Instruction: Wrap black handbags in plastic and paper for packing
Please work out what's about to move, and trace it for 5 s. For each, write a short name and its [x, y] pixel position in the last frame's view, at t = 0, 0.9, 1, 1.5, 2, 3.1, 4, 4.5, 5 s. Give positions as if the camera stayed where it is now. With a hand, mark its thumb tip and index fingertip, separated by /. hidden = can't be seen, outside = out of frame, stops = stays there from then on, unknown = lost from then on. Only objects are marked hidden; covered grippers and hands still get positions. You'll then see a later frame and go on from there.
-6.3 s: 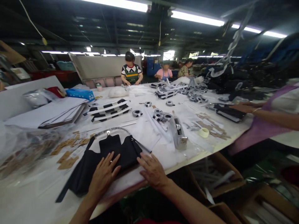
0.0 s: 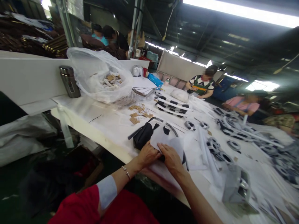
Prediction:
white tissue paper sheet: [167, 142] [161, 139] [162, 139] [161, 140] [159, 139] [157, 137] [159, 134] stops
left hand: [162, 154]/[163, 148] [163, 156]/[167, 155] [165, 147]/[167, 146] [157, 147]/[161, 145] [157, 147]/[160, 147] [156, 146]/[157, 147] [157, 144]/[157, 145] unknown
right hand: [169, 154]/[158, 143] [170, 157]/[158, 148] [170, 158]/[157, 149] [167, 160]/[158, 150] [162, 148]/[163, 152] [157, 144]/[157, 142] [158, 146]/[157, 143] [157, 146]/[158, 144] [155, 145]/[155, 142]

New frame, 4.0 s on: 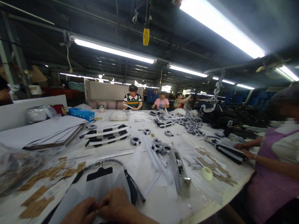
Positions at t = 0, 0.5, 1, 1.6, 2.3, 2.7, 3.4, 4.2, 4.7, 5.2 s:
black handbag: [94, 198] [95, 198] [96, 198] [98, 213] [98, 213] [101, 207] stops
white tissue paper sheet: [96, 192] [96, 191] [96, 191] [98, 198] [99, 205] [103, 202] [100, 209] [100, 208] [100, 205] [101, 205]
right hand: [98, 214]/[97, 209] [99, 213]/[101, 207] [95, 217]/[94, 210] [101, 209]/[98, 216] [99, 200]/[98, 191] [97, 202]/[96, 193] [100, 195]/[104, 185] [104, 184]/[111, 187] [106, 180]/[113, 184] [109, 181]/[113, 167]

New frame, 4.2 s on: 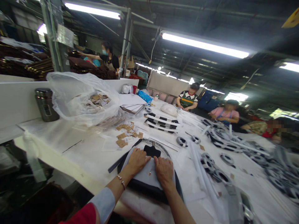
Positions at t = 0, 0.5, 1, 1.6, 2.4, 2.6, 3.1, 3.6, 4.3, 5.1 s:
left hand: [150, 156]/[145, 157] [148, 156]/[145, 156] [148, 157]/[146, 155] [148, 157]/[145, 147] [139, 153]/[145, 150] [140, 154]/[145, 151] [141, 154]/[145, 152] [148, 177]/[149, 178] [144, 178]/[145, 181] [148, 175]/[151, 173]
right hand: [156, 157]/[158, 162] [157, 155]/[159, 162] [157, 158]/[162, 149] [159, 161]/[157, 158] [152, 169]/[147, 165] [152, 175]/[146, 172] [151, 179]/[148, 176] [151, 178]/[148, 178] [150, 174]/[150, 177] [165, 193]/[162, 181]

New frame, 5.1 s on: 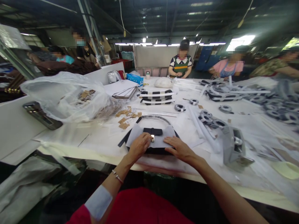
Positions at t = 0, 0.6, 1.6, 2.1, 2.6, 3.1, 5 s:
left hand: [149, 140]/[152, 139] [153, 151]/[160, 143] stops
right hand: [166, 148]/[162, 141] [171, 152]/[165, 143] [172, 150]/[168, 140] [173, 150]/[169, 141] [174, 150]/[169, 141] [173, 150]/[170, 141] [194, 172]/[190, 167]

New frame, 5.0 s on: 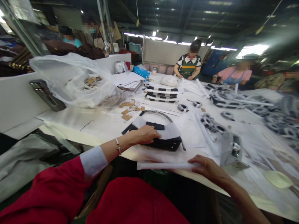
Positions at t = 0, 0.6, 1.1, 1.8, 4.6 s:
long white paper strip: [167, 166] [160, 153] [159, 155] [159, 155] hidden
right hand: [192, 169]/[188, 164] [174, 148]/[176, 146] [172, 150]/[172, 143] [168, 145]/[162, 140] outside

